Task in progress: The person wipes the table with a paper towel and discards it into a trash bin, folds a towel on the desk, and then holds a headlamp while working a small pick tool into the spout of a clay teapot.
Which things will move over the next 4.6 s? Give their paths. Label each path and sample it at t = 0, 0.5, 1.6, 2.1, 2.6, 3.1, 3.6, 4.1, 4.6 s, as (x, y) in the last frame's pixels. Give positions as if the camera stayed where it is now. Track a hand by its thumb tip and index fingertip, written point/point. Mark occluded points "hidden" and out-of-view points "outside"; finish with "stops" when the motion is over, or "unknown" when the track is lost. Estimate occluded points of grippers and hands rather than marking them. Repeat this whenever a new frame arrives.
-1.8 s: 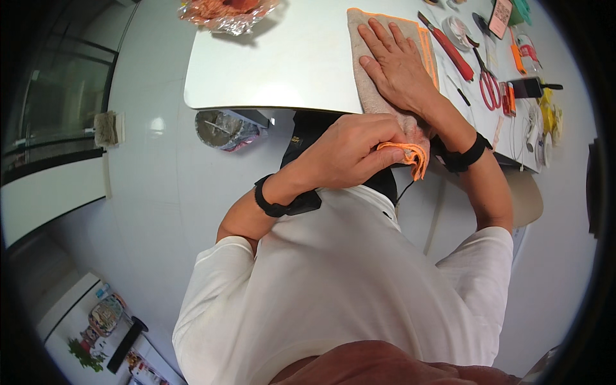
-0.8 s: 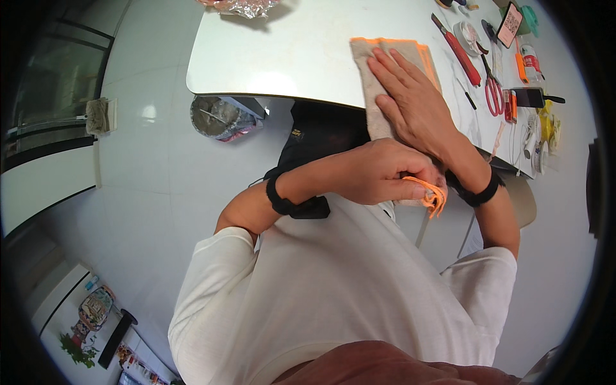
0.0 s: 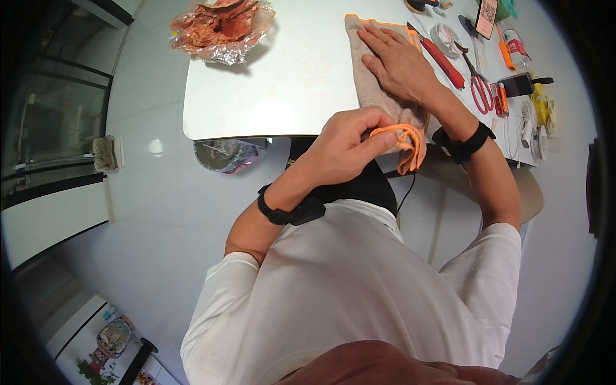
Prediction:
beige towel with orange trim: (387, 94) (352, 102) (368, 52) (375, 55) (377, 56) stops
left hand: (391, 138)/(388, 139) (378, 168)/(375, 167) (389, 120)/(391, 107) (401, 121)/(404, 113) (420, 125)/(428, 116) (431, 116)/(431, 106) (420, 102)/(422, 93) (406, 101)/(408, 91) (399, 101)/(400, 91)
right hand: (364, 54)/(361, 28) (328, 94)/(314, 63) (424, 117)/(432, 102) (433, 105)/(439, 106) (450, 110)/(455, 107) (495, 117)/(495, 113) (487, 113)/(485, 101) (462, 92)/(459, 82) (479, 105)/(476, 97)

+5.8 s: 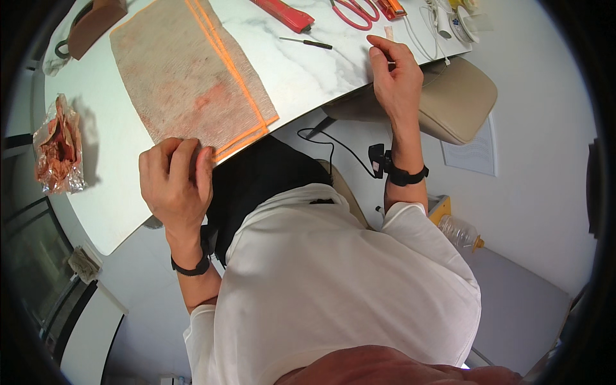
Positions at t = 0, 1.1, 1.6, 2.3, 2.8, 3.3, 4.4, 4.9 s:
brown clay teapot: (94, 25) (94, 25) (94, 25) (94, 25) (94, 25) (94, 25) (95, 24) (157, 42)
right hand: (375, 48)/(370, 36) (260, 98)/(246, 68) (237, 138)/(232, 90) (308, 126)/(317, 98) (361, 127)/(369, 104) (300, 132)/(283, 92) unknown

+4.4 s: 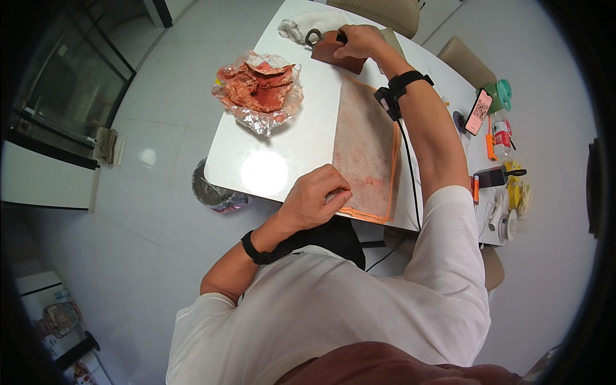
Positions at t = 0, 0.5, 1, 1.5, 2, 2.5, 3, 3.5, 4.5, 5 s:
brown clay teapot: (339, 52) (377, 119) (369, 149) stops
black, blue and orange headlamp: (417, 92) (417, 92) (417, 92) (417, 92) (417, 92) (416, 92) (435, 167) (393, 219) (371, 221) (377, 219)
left hand: (346, 190)/(345, 187) (350, 187)/(348, 184) (366, 196)/(363, 194) (378, 195)/(376, 194) (379, 190)/(377, 189) (363, 192)/(360, 189) (359, 189)/(359, 186) (391, 224)/(390, 205) (409, 214)/(405, 203) (413, 210)/(410, 202)
right hand: (341, 50)/(347, 31) (376, 126)/(392, 119) (391, 152)/(403, 152) (395, 145)/(414, 134) (447, 115)/(454, 107) (432, 104)/(432, 90) (428, 191)/(448, 178) (404, 222)/(426, 209) (405, 217)/(423, 210) (407, 217)/(427, 209)

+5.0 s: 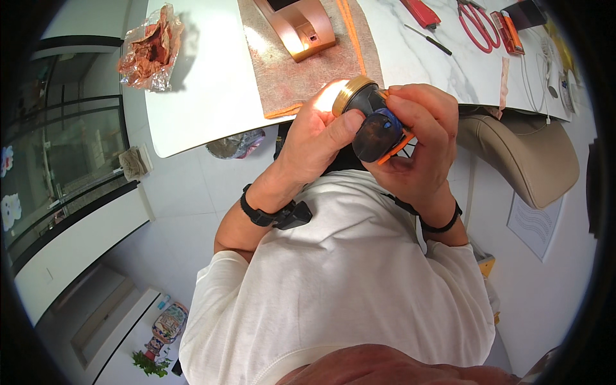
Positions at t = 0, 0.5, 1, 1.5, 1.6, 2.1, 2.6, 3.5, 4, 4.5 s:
black, blue and orange headlamp: (373, 121) (361, 110) (339, 106) (314, 89) (308, 93) (298, 84) (299, 89) (297, 85) hidden hidden
small black-handled pick tool: (430, 40) (430, 40) (430, 40) (430, 40) (430, 40) (429, 36) (379, 52) (361, 49) (352, 55) (348, 58)
left hand: (356, 109)/(371, 86) (339, 108)/(312, 64) (333, 86)/(321, 64) (343, 83)/(300, 40) (338, 80)/(294, 40) (331, 86)/(287, 42) (320, 74)/(295, 42) (297, 67)/(293, 42) unknown
right hand: (362, 124)/(394, 97) (355, 110)/(376, 86) (332, 77)/(322, 73) (438, 46)/(443, 34) (435, 42)/(439, 31) (416, 38)/(420, 33) (365, 48)/(361, 33) (336, 41)/(328, 26) (328, 46)/(313, 27) (329, 46)/(312, 26)

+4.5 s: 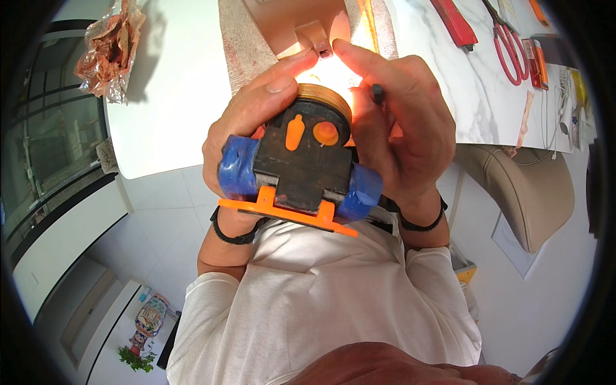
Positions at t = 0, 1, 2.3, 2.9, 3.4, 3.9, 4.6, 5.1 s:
small black-handled pick tool: (376, 93) (386, 115) (320, 121) (318, 118) (307, 123) (304, 121) (293, 126) (305, 129)
right hand: (366, 87)/(346, 47) (376, 92)/(372, 47) (329, 125)/(338, 79) (328, 120)/(336, 78) (318, 111)/(319, 90) (317, 118)/(327, 83) (307, 119)/(317, 84) (315, 124)/(326, 85)

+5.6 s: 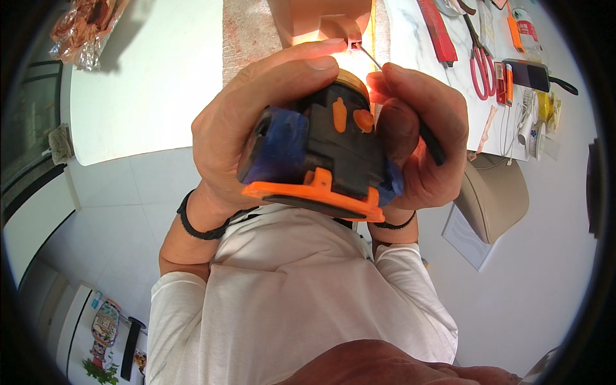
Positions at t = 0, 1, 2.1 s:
black, blue and orange headlamp: (325, 149) (357, 144) (359, 154)
small black-handled pick tool: (406, 104) (457, 107) (433, 71)
left hand: (326, 105)/(313, 40) (394, 160)/(351, 34) (378, 170)/(369, 66)
right hand: (387, 102)/(396, 68) (458, 110)/(457, 79) (435, 78)/(428, 62)

